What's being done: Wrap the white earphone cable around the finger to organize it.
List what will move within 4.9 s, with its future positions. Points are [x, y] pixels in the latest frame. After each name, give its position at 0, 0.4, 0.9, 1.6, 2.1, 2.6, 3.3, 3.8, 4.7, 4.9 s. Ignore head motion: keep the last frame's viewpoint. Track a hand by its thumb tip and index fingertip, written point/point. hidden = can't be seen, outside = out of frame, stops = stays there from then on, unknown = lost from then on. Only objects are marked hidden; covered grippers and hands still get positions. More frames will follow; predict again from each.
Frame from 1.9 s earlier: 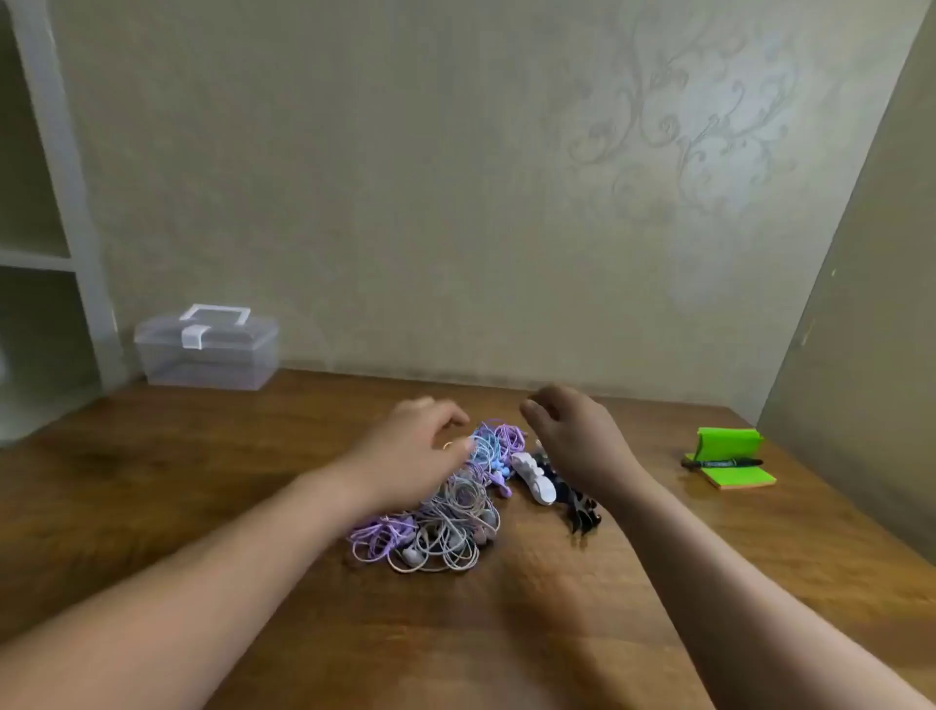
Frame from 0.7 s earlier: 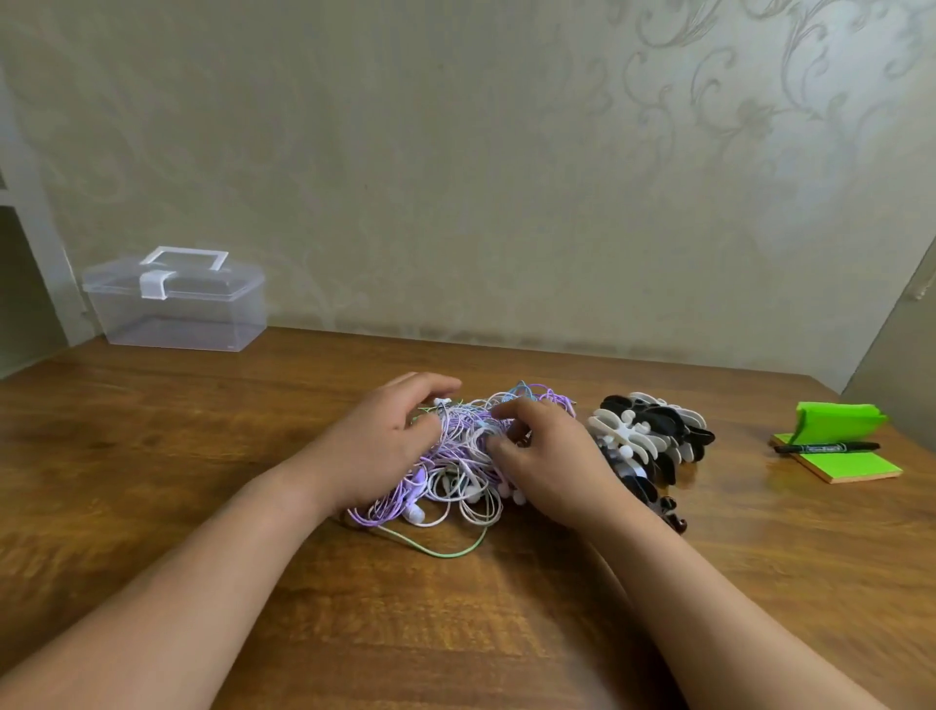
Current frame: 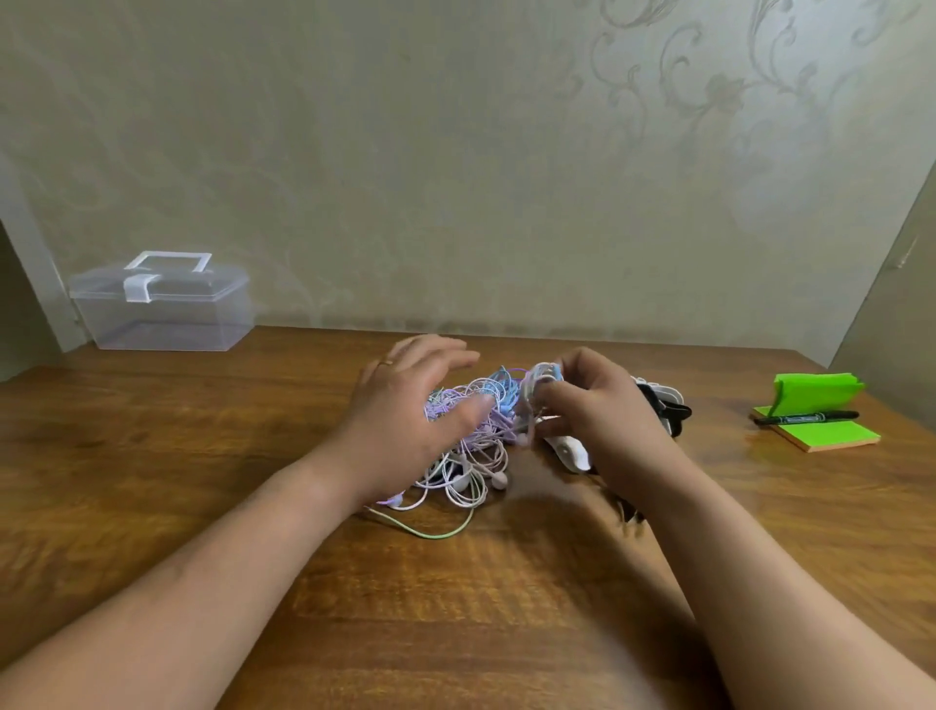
white earphones with blue accents: [540, 385] [605, 339] [524, 352] [465, 404] [468, 471] [437, 431] [447, 415] [441, 424] [442, 404] [424, 398]
left hand: [487, 399]/[479, 361] [482, 411]/[457, 427] [556, 377]/[530, 360] [476, 403]/[474, 388] [475, 472]/[496, 462] [472, 413]/[468, 419] [472, 398]/[463, 392] [444, 416]/[452, 409] [449, 377]/[445, 385] [424, 375]/[421, 379]
right hand: [542, 394]/[546, 391] [603, 338]/[589, 326] [525, 349]/[522, 369] [523, 371]/[517, 395] [546, 391]/[564, 404] [490, 416]/[491, 446] [520, 398]/[499, 419] [466, 405]/[485, 444] [463, 455]/[462, 454] [462, 460]/[470, 420]

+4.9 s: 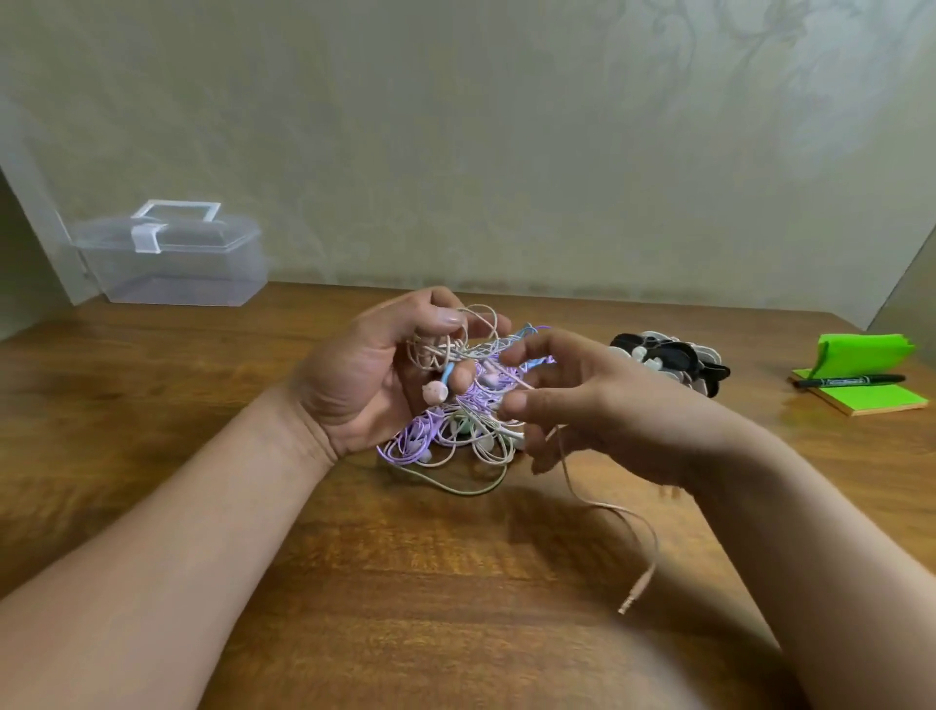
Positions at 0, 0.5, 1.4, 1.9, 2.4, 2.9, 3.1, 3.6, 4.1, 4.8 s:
white earphones with blue accents: [458, 348] [443, 377] [472, 343] [503, 341] [471, 332] [488, 319] [471, 325] [479, 317] [511, 383] [481, 405]
left hand: [459, 323]/[457, 328] [462, 375]/[449, 355] [469, 302]/[459, 310] [531, 347]/[526, 328] [480, 309]/[480, 301] [490, 320]/[499, 289] [472, 320]/[485, 295] [468, 316]/[504, 276] [534, 380]/[533, 391] [487, 364]/[482, 395]
right hand: [499, 414]/[503, 375] [624, 331]/[608, 304] [514, 403]/[508, 396] [619, 320]/[603, 328] [647, 298]/[640, 325] [493, 375]/[491, 407] [614, 360]/[578, 454] [549, 369]/[556, 341] [591, 329]/[606, 342] [497, 387]/[500, 445]

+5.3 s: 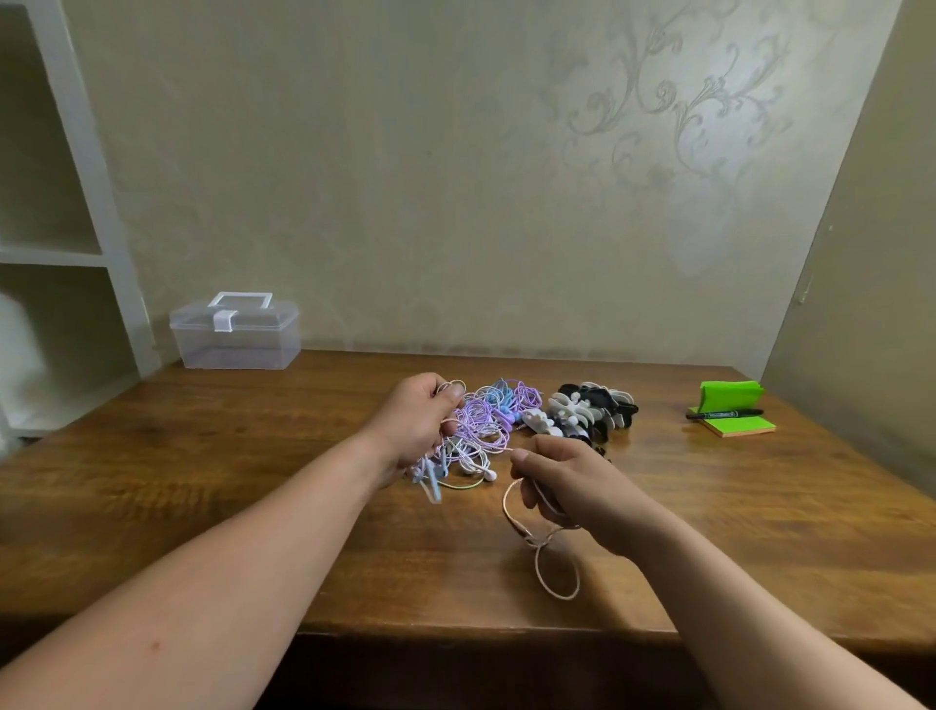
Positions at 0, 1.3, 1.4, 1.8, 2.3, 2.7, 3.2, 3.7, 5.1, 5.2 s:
white earphones with blue accents: [468, 436] [475, 413] [463, 402] [484, 425] [491, 415] [485, 423] [546, 491] [563, 472] [512, 433] [506, 432]
left hand: [456, 386]/[458, 407] [468, 422]/[468, 435] [439, 417]/[432, 434] [474, 415]/[478, 424] [456, 409]/[433, 430] [478, 417]/[484, 429] [527, 438]/[532, 441] [493, 401]/[492, 412] [493, 431]/[512, 433] [494, 437]/[508, 450]
right hand: [514, 454]/[516, 481] [572, 355]/[562, 379] [621, 366]/[615, 381] [483, 400]/[485, 393] [589, 390]/[582, 416] [475, 401]/[479, 435] [527, 412]/[508, 421] [512, 402]/[513, 424] [500, 391]/[499, 394] [502, 393]/[496, 391]

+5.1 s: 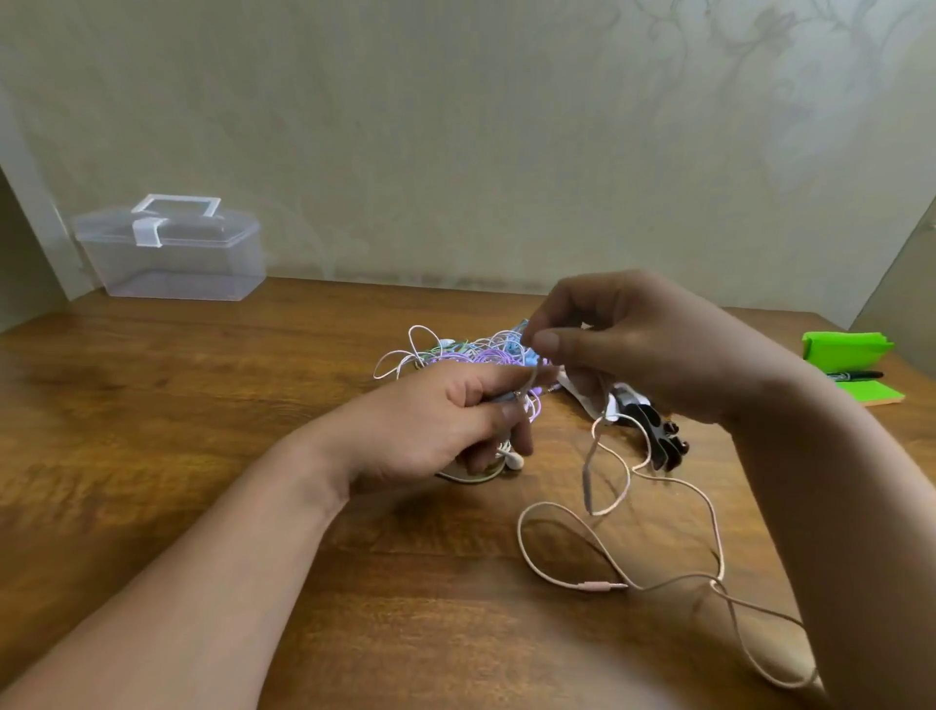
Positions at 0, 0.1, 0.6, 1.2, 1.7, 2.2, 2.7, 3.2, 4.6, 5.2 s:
white earphones with blue accents: [556, 410] [546, 408] [483, 345] [518, 396] [479, 322] [534, 383] [473, 312] [515, 362] [474, 330] [495, 348]
left hand: [523, 403]/[554, 409] [526, 415]/[552, 440] [479, 355]/[496, 302] [522, 411]/[538, 433] [484, 336]/[496, 290] [530, 405]/[540, 431] [483, 317]/[503, 282] [503, 377]/[537, 367] [481, 333]/[491, 311] [480, 359]/[518, 323]
right hand: [539, 342]/[536, 346] [542, 345]/[532, 341] [501, 391]/[503, 417] [553, 343]/[557, 333] [515, 369]/[493, 382] [559, 347]/[555, 343] [500, 391]/[490, 411] [552, 318]/[536, 352] [464, 396]/[477, 414] [506, 372]/[509, 384]

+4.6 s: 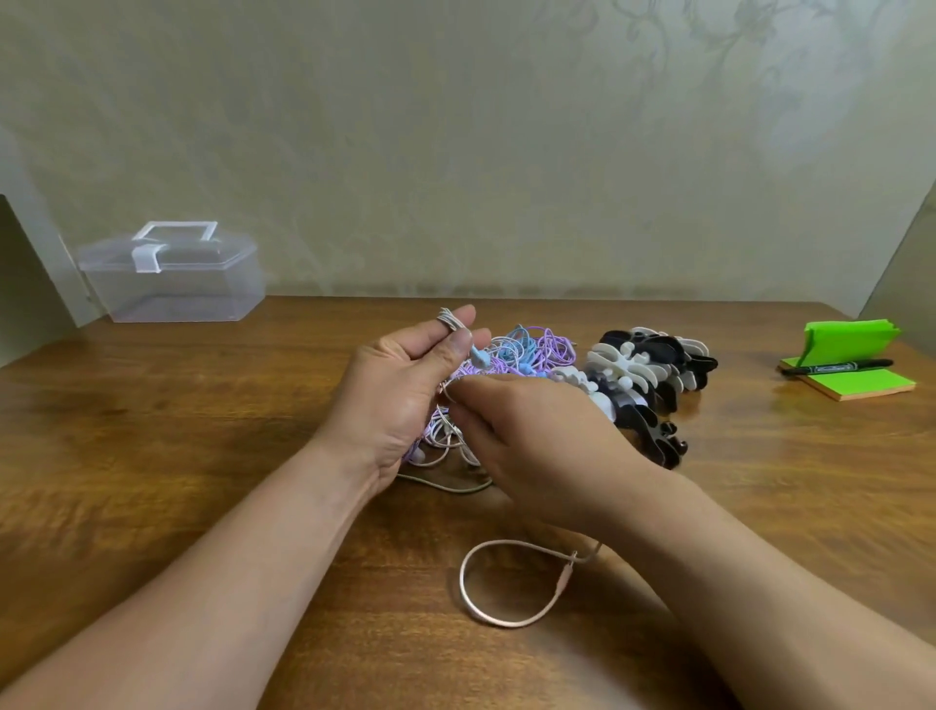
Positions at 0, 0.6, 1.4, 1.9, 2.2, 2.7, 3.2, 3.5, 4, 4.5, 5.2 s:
white earphones with blue accents: [459, 337] [482, 355] [473, 333] [473, 341] [469, 342] [452, 343] [507, 405] [470, 341] [457, 340] [513, 420] [473, 358]
left hand: [468, 340]/[478, 317] [468, 366]/[504, 328] [465, 341]/[489, 321] [458, 335]/[487, 323] [462, 346]/[478, 326] [455, 343]/[475, 326] [506, 408]/[521, 433] [458, 329]/[488, 336] [460, 339]/[474, 334] [521, 410]/[529, 438] [472, 366]/[491, 365]
right hand: [452, 404]/[466, 422] [493, 378]/[497, 389] [479, 374]/[470, 401] [480, 370]/[483, 410] [488, 364]/[471, 407] [480, 385]/[493, 414] [524, 352]/[528, 372] [488, 388]/[476, 404] [475, 408]/[474, 419] [572, 298]/[576, 318] [503, 375]/[508, 391]

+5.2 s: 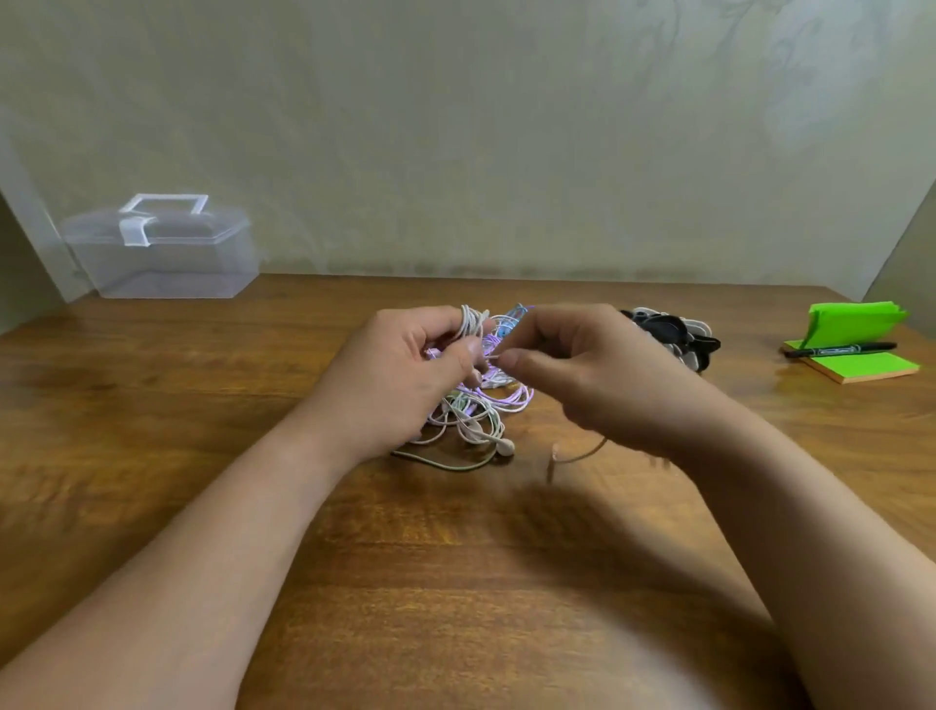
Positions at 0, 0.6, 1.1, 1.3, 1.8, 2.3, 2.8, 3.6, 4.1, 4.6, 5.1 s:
white earphones with blue accents: [474, 334] [454, 297] [496, 355] [507, 368] [482, 318] [463, 319] [522, 374] [464, 312] [484, 335] stops
black claw hair clip: [673, 407] [673, 407] [673, 407] [673, 407] [673, 407] [673, 407] [673, 407] [673, 407] [673, 429] [560, 352] [534, 359]
left hand: [472, 342]/[492, 342] [455, 299]/[486, 289] [493, 370]/[506, 390] [518, 376]/[522, 404] [486, 314]/[508, 308] [483, 320]/[498, 315] [534, 383]/[549, 389] [473, 307]/[493, 301] [498, 333]/[515, 328] [484, 327]/[502, 335] [492, 336]/[491, 367]
right hand: [504, 351]/[509, 368] [497, 352]/[486, 384] [523, 328]/[512, 330] [523, 320]/[523, 330] [493, 335]/[500, 346] [544, 307]/[531, 293] [536, 294]/[534, 316] [485, 361]/[462, 381] [637, 412]/[671, 419] [541, 330]/[546, 335] [514, 337]/[508, 347]

